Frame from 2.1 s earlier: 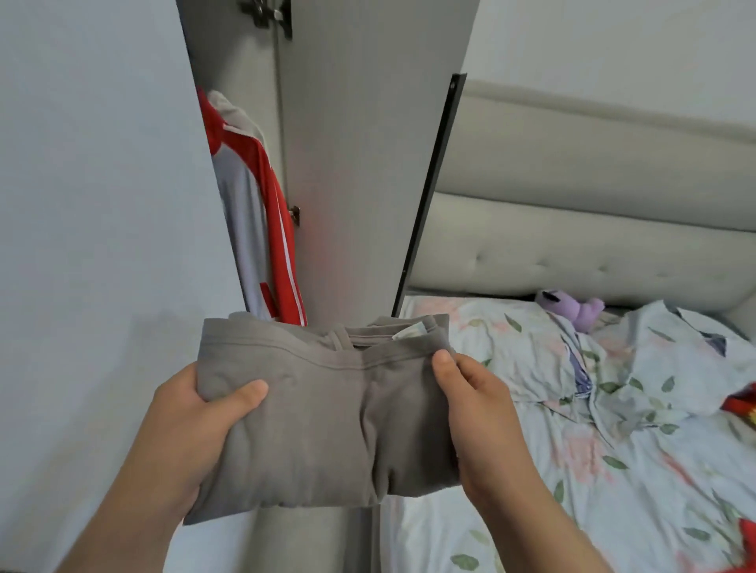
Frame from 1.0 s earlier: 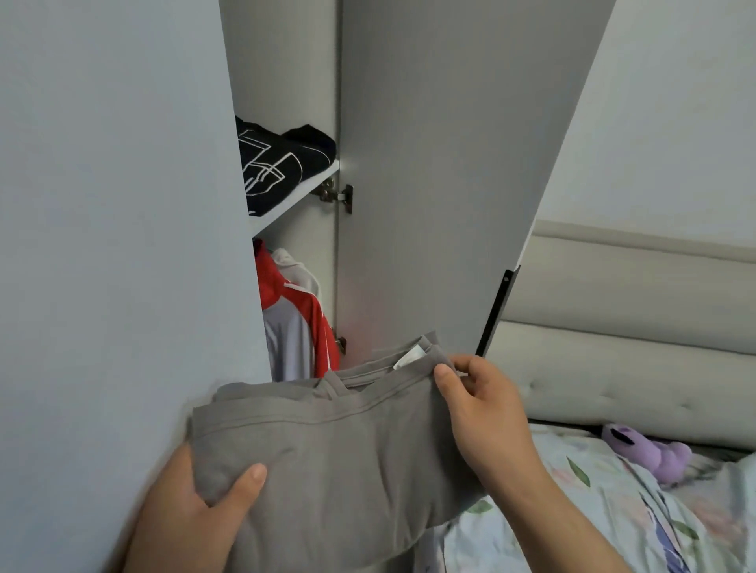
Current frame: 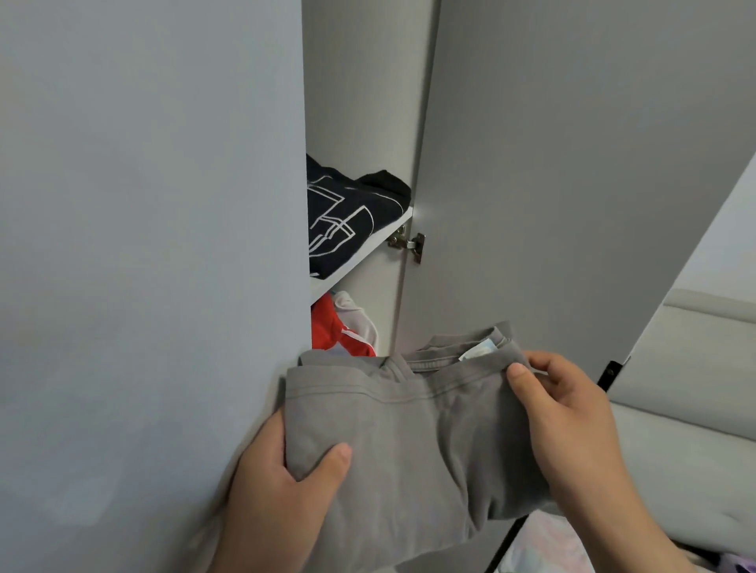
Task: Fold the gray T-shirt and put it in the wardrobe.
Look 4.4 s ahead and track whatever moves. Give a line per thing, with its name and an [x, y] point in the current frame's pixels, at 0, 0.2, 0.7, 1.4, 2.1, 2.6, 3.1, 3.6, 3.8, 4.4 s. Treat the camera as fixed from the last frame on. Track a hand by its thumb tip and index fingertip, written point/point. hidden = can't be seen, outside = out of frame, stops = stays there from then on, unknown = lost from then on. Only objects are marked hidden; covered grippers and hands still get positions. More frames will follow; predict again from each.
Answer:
folded gray T-shirt: [408, 449] [433, 374] [391, 202] [291, 184] [280, 182] [281, 184] [305, 192] [305, 192] [305, 192] hidden
left hand: [344, 452]/[328, 409] [381, 387]/[344, 329] [377, 195]/[353, 130] [283, 171]/[246, 153] [329, 161]/[305, 165] [333, 176]/[288, 169] [414, 252]/[429, 231] [507, 367]/[505, 338] [548, 419]/[547, 384] [702, 517]/[717, 497]
right hand: [510, 365]/[504, 357] [523, 308]/[521, 288] [473, 134]/[469, 123] [336, 143]/[338, 147] [313, 150]/[304, 164] [342, 161]/[337, 176] [438, 264]/[436, 254] [642, 426]/[645, 396] [679, 480]/[690, 449] outside

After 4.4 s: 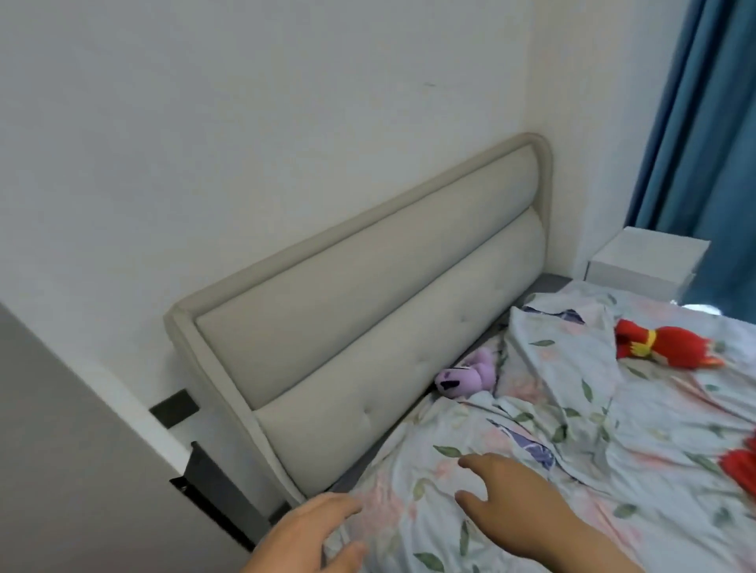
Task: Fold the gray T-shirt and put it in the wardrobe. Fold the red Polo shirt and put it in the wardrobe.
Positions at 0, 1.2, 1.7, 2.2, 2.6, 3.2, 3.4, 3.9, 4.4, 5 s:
red polo shirt: [742, 467] [742, 467] [742, 467] [742, 467] [742, 467] [742, 467] [742, 467] outside outside outside
left hand: [375, 519]/[375, 474] outside outside outside outside outside outside outside outside outside
right hand: [453, 483]/[452, 449] outside unknown

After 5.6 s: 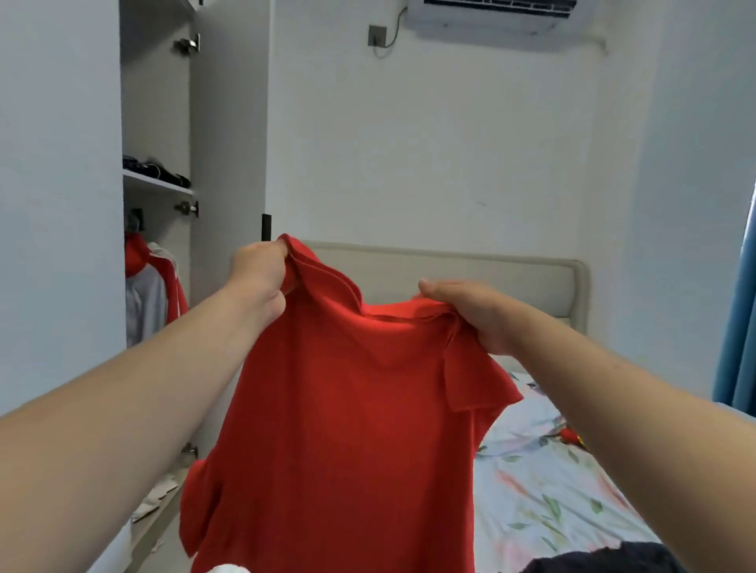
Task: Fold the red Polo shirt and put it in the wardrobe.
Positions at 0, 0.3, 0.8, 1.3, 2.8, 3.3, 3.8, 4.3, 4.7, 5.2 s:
red polo shirt: [354, 437] [342, 423] [339, 430] [350, 441] [392, 427] [377, 460] [372, 433] [367, 447] [344, 427] [362, 437]
left hand: [293, 243]/[287, 243] [333, 247]/[342, 250] [320, 269]/[328, 270] [380, 364]/[363, 355] [244, 264]/[255, 265] [311, 267]/[317, 266] [360, 297]/[346, 308] [327, 328]/[344, 315] [268, 288]/[268, 294] [267, 305]/[273, 296]
right hand: [415, 285]/[410, 304] [336, 287]/[329, 304] [331, 306]/[323, 308] [363, 301]/[360, 295] [477, 252]/[485, 274] [406, 286]/[407, 279] [375, 283]/[375, 286] [408, 262]/[416, 273] [448, 292]/[455, 287] [422, 286]/[423, 291]

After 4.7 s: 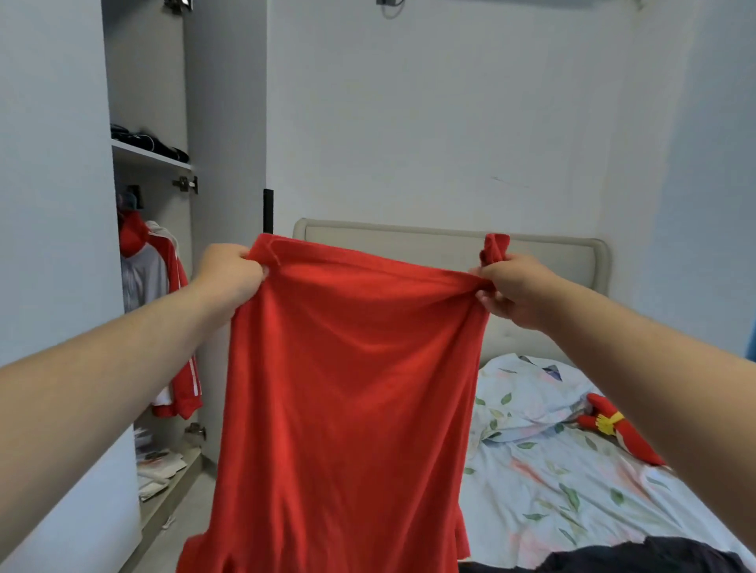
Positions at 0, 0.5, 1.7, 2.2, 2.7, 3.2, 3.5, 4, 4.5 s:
red polo shirt: [352, 419] [372, 431] [355, 542] [359, 572] [352, 570] [352, 570] [352, 570] [348, 544] [360, 536]
left hand: [265, 268]/[264, 275] [267, 287]/[273, 278] outside outside outside [386, 568]/[381, 530] [407, 572]/[397, 551] [403, 571]/[393, 551] [427, 489]/[424, 486]
right hand: [469, 273]/[477, 267] [437, 267]/[438, 273] outside outside outside [441, 533]/[438, 528] [447, 469]/[458, 464] [469, 462]/[464, 470] [473, 484]/[474, 482]

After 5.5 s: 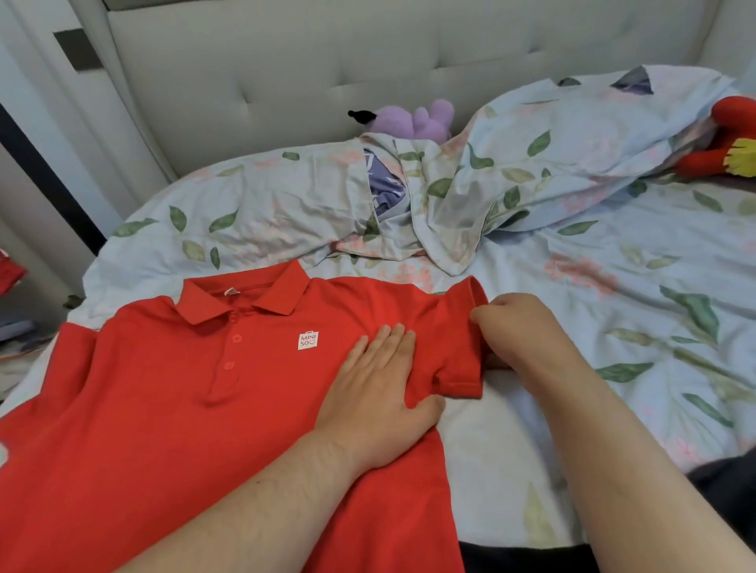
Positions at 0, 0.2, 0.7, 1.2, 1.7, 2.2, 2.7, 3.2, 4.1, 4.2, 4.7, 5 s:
red polo shirt: [219, 455] [219, 453] [220, 454] [264, 458] [283, 464] [281, 462] [227, 471] [227, 471] [292, 447] [301, 448] [281, 457] [269, 455]
left hand: [438, 396]/[413, 321] [427, 398]/[423, 323] [431, 377]/[430, 326] [374, 247]/[418, 286] [372, 304]/[380, 302] [361, 286]/[338, 265] [325, 400]/[307, 343] [324, 405]/[295, 358] [91, 360]/[85, 374] [96, 361]/[84, 377] [43, 391]/[34, 408] [34, 381]/[41, 379]
right hand: [483, 317]/[485, 329] [455, 302]/[455, 319] [446, 323]/[456, 295] [392, 298]/[397, 236] [365, 386]/[396, 328] [407, 391]/[407, 384] [366, 368]/[364, 313] [351, 380]/[368, 324] [30, 449]/[110, 370] [31, 447]/[111, 371] [52, 445]/[100, 382] [46, 448]/[104, 383]

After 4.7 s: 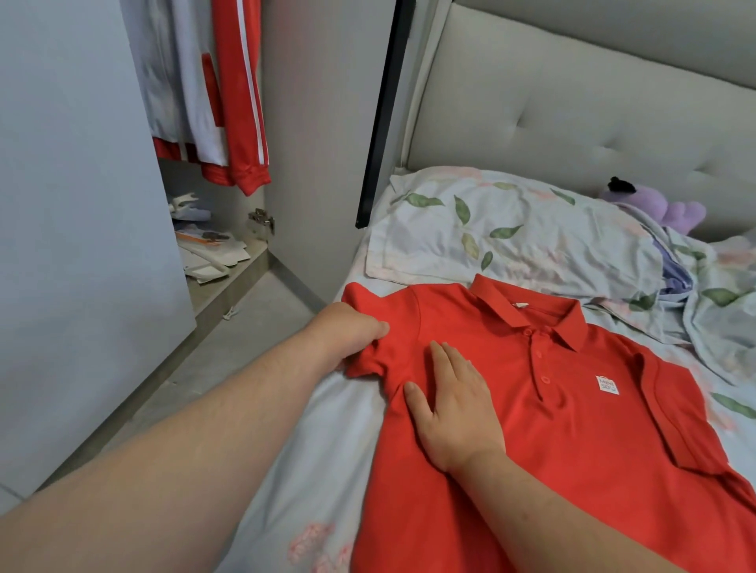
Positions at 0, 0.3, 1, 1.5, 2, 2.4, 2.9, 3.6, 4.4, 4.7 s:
red polo shirt: [549, 473] [550, 469] [538, 468] [539, 469] [532, 463] [525, 467] [498, 476] [498, 476] [529, 476] [534, 437]
left hand: [388, 326]/[371, 335] [404, 320]/[404, 318] [338, 320]/[329, 331] [338, 351]/[348, 343] [377, 286]/[385, 278] [436, 355]/[433, 334] [441, 372]/[417, 329] outside unknown
right hand: [407, 380]/[431, 339] [412, 382]/[431, 341] [404, 386]/[412, 339] [401, 345]/[422, 319] [448, 317]/[442, 318] [477, 373]/[481, 364] [453, 387]/[467, 352] outside unknown

